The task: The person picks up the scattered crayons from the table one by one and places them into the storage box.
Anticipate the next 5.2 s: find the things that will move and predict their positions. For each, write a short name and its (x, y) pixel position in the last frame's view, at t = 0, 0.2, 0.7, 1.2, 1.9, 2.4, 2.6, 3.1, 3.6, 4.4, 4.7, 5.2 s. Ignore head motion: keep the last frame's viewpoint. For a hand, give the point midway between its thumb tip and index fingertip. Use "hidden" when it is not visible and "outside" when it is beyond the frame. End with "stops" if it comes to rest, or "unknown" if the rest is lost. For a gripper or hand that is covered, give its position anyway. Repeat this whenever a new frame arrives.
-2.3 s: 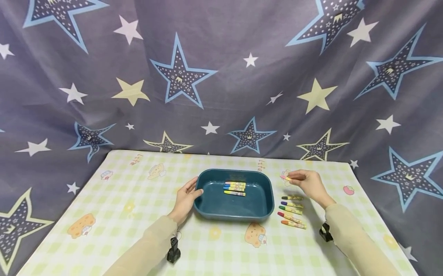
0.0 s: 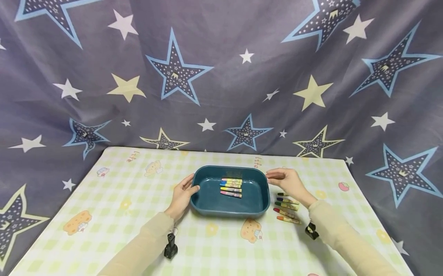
black crayon: (286, 195) (286, 195) (286, 195) (287, 194) (286, 185) (268, 181) (252, 183) (232, 192) (232, 195) (234, 206) hidden hidden
right hand: (260, 177) (272, 179) (282, 188) (281, 192) (280, 184) (258, 178) (247, 181) (226, 189) (225, 193) (234, 179) (260, 178) (278, 195)

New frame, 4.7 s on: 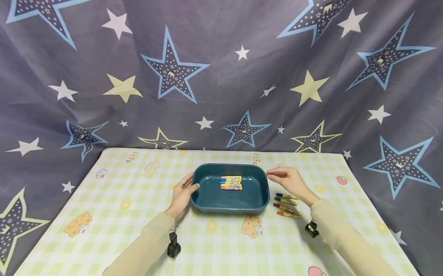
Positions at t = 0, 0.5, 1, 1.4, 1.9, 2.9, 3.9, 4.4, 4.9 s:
purple crayon: (287, 196) (287, 196) (286, 195) (286, 189) (260, 175) (232, 189) stops
right hand: (260, 174) (278, 191) (278, 193) (278, 187) (253, 173) (225, 186) (252, 178) (275, 189) (278, 200)

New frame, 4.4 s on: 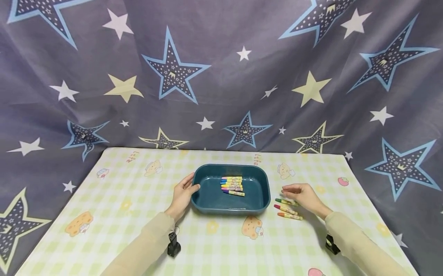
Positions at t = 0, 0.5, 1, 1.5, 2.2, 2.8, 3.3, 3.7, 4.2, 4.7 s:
green crayon: (286, 202) (286, 202) (285, 199) (269, 178) (235, 193) (233, 196) stops
right hand: (276, 190) (278, 201) (279, 197) (263, 178) (229, 190) (226, 191) (235, 179) (264, 186) (276, 204) (274, 206)

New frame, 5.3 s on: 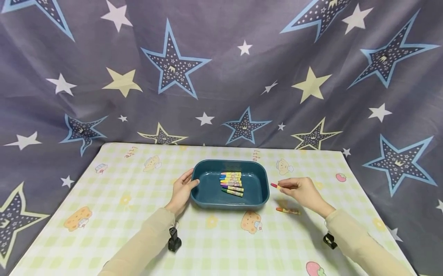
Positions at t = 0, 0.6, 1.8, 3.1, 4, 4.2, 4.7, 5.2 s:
red crayon: (280, 188) (236, 185) (232, 196) stops
orange crayon: (288, 211) (288, 211) (288, 211) (287, 210) (250, 185) (236, 193) (232, 196) (233, 200)
right hand: (272, 186) (228, 183) (244, 179) (276, 208) (240, 182) (227, 189) (224, 193) (223, 186)

